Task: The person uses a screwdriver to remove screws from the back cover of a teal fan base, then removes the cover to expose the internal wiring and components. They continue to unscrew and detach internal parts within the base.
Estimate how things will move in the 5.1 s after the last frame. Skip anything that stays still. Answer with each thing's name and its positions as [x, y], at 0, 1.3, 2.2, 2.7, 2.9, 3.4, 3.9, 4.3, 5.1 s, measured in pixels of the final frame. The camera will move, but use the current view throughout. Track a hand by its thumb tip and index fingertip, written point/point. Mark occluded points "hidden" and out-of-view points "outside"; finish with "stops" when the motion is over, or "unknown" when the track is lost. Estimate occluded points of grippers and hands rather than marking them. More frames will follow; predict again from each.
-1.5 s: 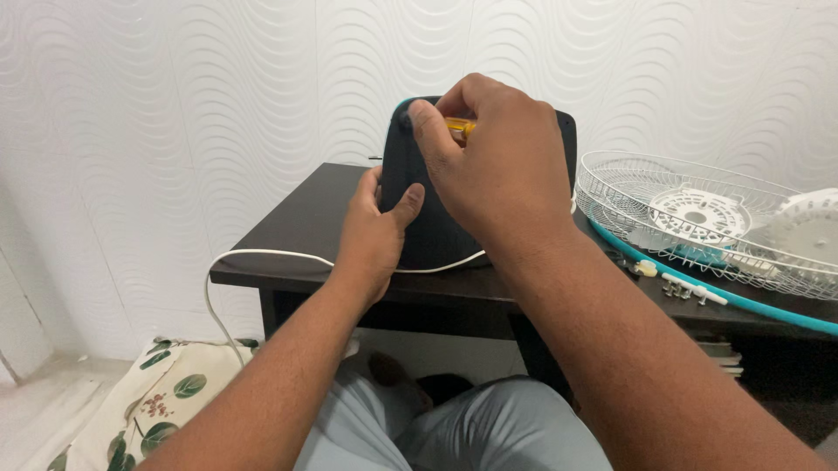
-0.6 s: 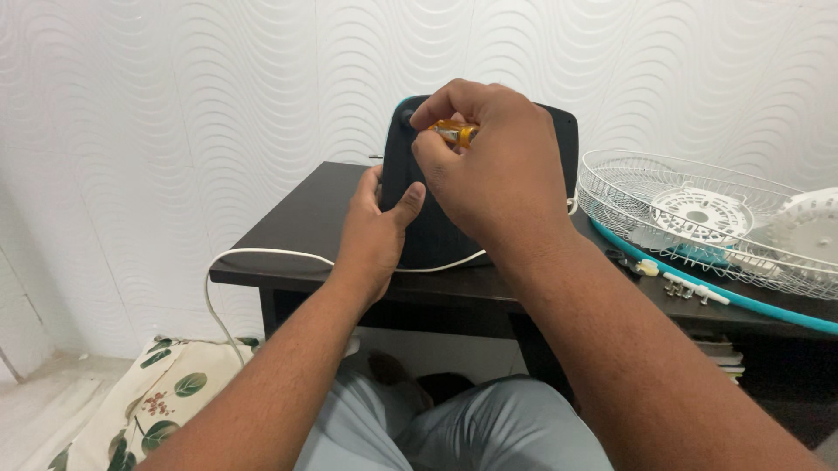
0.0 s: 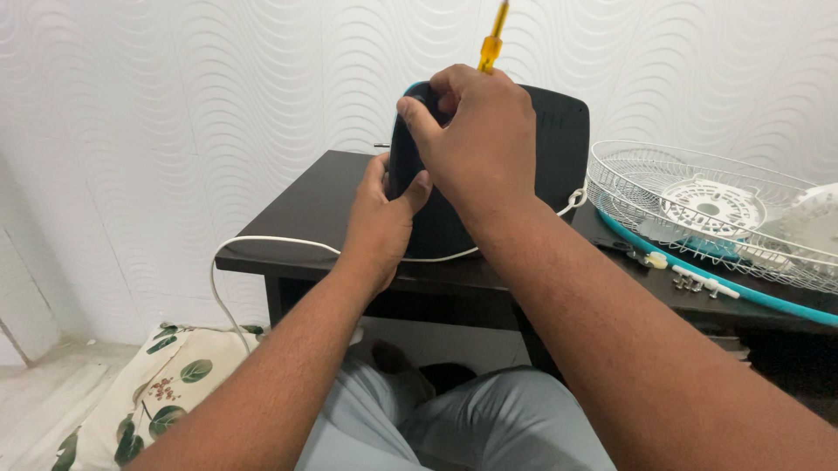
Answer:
yellow-handled screwdriver: [491, 47] [507, 90] [677, 236] [732, 232] [694, 235] [678, 236] [683, 199] [620, 184] [556, 204]
black vented base cover: [491, 170] [489, 172] [488, 174] [488, 174] [488, 175] [487, 175] [486, 175] [473, 170] [425, 166]
teal fan base: [487, 167] [493, 171] [517, 176] [519, 176] [517, 177] [520, 176] [517, 180] [522, 178] [474, 170]
small black rubber foot with screw: [422, 99] [449, 139] [610, 265] hidden hidden hidden hidden [658, 278] [658, 278]
left hand: [428, 172]/[415, 157] [435, 172]/[410, 151] [431, 174]/[414, 161] [430, 175]/[413, 163] [430, 175]/[414, 163] [431, 174]/[417, 162] [426, 175]/[411, 163] [408, 163]/[371, 144] [353, 154]/[327, 175]
right hand: [409, 110]/[437, 99] [437, 147]/[455, 144] [617, 266]/[617, 258] [666, 268]/[675, 259] [650, 282]/[654, 270] [647, 291]/[648, 280] [613, 218]/[617, 214] [547, 196]/[558, 191] [512, 245]/[516, 237]

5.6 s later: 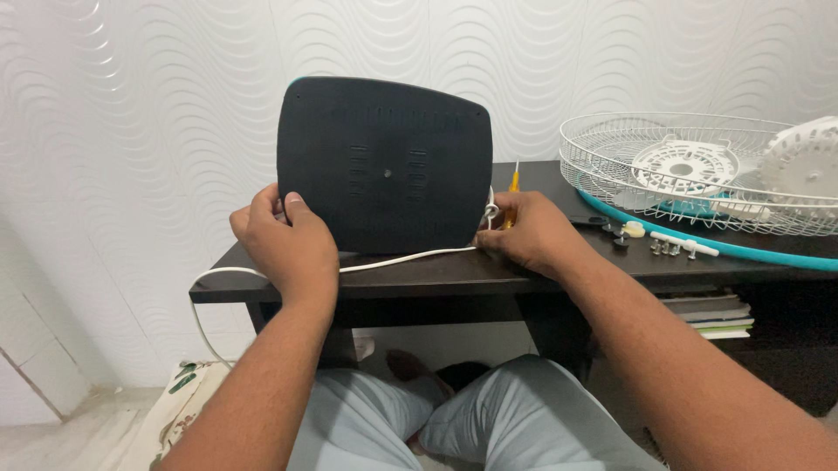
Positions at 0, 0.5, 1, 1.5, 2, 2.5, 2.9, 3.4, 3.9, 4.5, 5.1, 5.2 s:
black vented base cover: [385, 167] [388, 171] [384, 172] [387, 143] [376, 128] [416, 208] [438, 240] [472, 196] [489, 174] [457, 208] [453, 211] [451, 214]
left hand: [293, 198]/[285, 195] [281, 187]/[284, 208] [299, 191]/[281, 190] [296, 154]/[288, 146] [295, 199]/[279, 187] [311, 178]/[312, 171] [339, 123]/[348, 115] [339, 177]/[326, 181] [330, 198]/[303, 179] [262, 193]/[267, 198] [331, 195]/[341, 215] [342, 204]/[338, 234]
right hand: [482, 242]/[479, 230] [484, 246]/[489, 243] [486, 234]/[482, 226] [489, 229]/[487, 214] [482, 210]/[489, 221] [520, 180]/[508, 228] [517, 207]/[498, 204] [554, 166]/[541, 163] [561, 167]/[542, 158] [550, 163]/[532, 159] stops

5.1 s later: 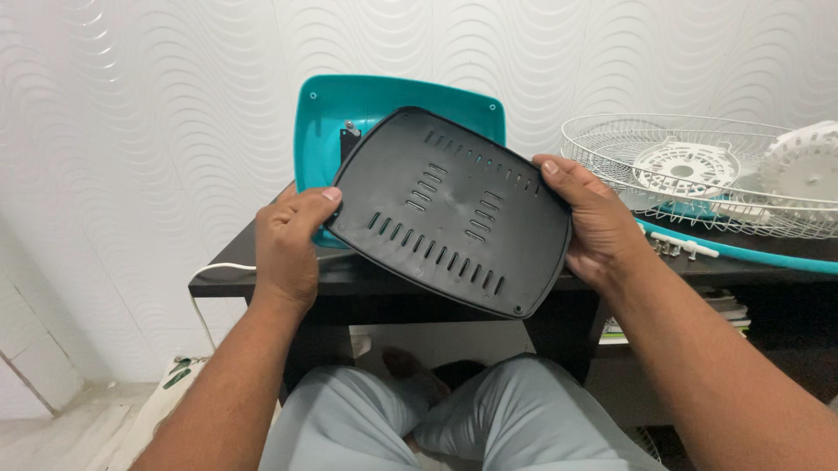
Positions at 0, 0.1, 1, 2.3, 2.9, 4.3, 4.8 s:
black vented base cover: [452, 211] [450, 213] [414, 209] [459, 169] [429, 233] [445, 279] [424, 244]
left hand: [328, 193]/[339, 213] [339, 203]/[336, 233] [302, 179]/[325, 208] [336, 194]/[347, 212] [341, 206]/[338, 221] [352, 218]/[352, 210] [354, 214]/[351, 227]
right hand: [545, 165]/[534, 161] [544, 165]/[529, 163] [508, 210]/[498, 206] [553, 162]/[538, 167] [519, 191]/[502, 206] [516, 197]/[502, 209] [509, 200]/[503, 213]

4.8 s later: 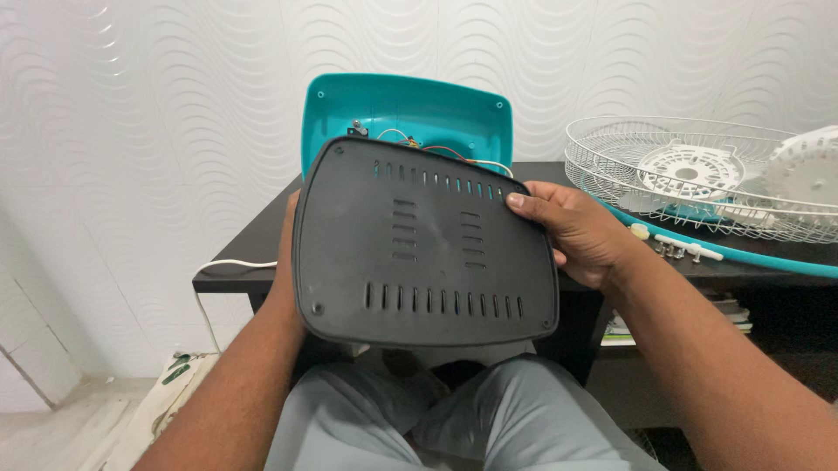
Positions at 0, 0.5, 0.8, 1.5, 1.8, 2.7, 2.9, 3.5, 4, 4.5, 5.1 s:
yellow-handled screwdriver: hidden [548, 204] hidden hidden hidden [822, 124] [805, 121] [805, 76] [796, 82] [648, 80] [419, 225]
black vented base cover: [427, 241] [416, 254] [418, 224] [435, 212] [454, 283] [662, 114] [650, 124] [664, 133] [665, 143] [649, 164] [649, 164]
left hand: [356, 210]/[353, 222] [364, 219]/[361, 219] [360, 209]/[358, 208] [361, 214]/[352, 220] [360, 220]/[355, 211] [384, 202]/[357, 222] [384, 204]/[359, 223] [385, 205]/[360, 224] [382, 200]/[358, 222] [313, 181]/[317, 209] [361, 187]/[363, 189]
right hand: [513, 198]/[507, 211] [506, 202]/[508, 215] [512, 190]/[511, 209] [520, 177]/[513, 195] [527, 180]/[519, 191] [735, 76]/[754, 94] [720, 79]/[723, 96] [721, 123]/[741, 113] [712, 145]/[734, 130] [614, 147]/[591, 88] [433, 234]/[407, 209]

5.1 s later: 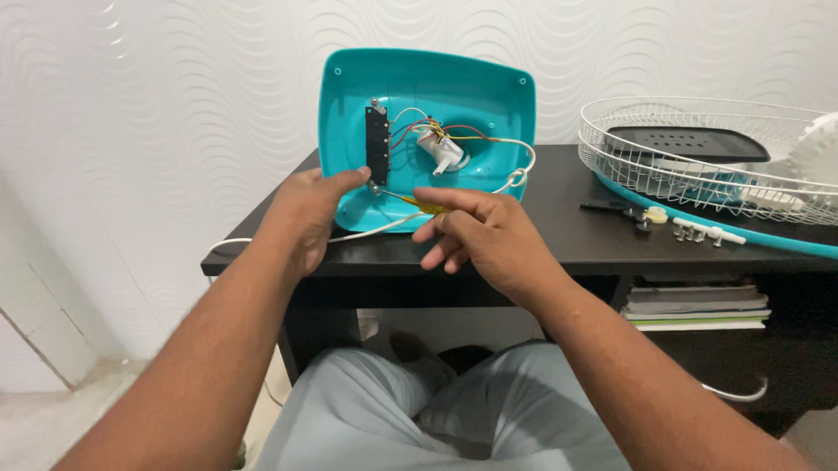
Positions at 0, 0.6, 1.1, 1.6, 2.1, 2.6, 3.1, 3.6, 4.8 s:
yellow-handled screwdriver: [429, 205] [431, 214] [416, 205] [402, 197] [396, 198] [397, 202] [394, 197] [397, 198] [418, 209]
left hand: [369, 167]/[371, 169] [388, 153]/[409, 157] [387, 148]/[408, 160] [384, 150]/[399, 159] [384, 151]/[402, 163] [388, 158]/[403, 168] stops
right hand: [444, 215]/[417, 189] [438, 217]/[415, 198] [417, 201]/[406, 198] [410, 204]/[401, 220] [405, 195]/[429, 216] [387, 205]/[397, 202] [415, 191]/[425, 173] [402, 195]/[428, 213] [390, 199]/[429, 211]

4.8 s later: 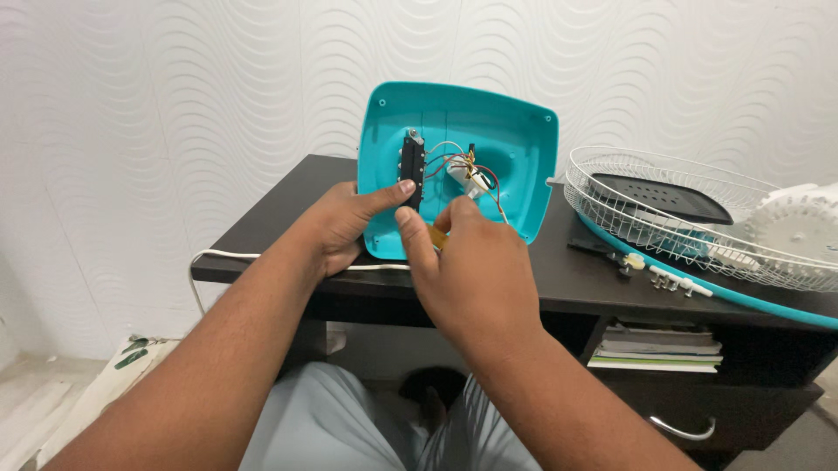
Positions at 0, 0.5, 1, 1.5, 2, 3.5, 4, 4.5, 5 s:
yellow-handled screwdriver: [436, 237] [431, 248] [438, 235] [443, 235] [437, 236] [456, 253] [449, 246] stops
right hand: [411, 225]/[445, 240] [417, 245]/[414, 233] [419, 225]/[429, 223] [422, 232]/[440, 236] [423, 245]/[451, 221] [434, 227]/[420, 239] [434, 233]/[435, 236] [433, 232]/[434, 238] [433, 235]/[433, 243]

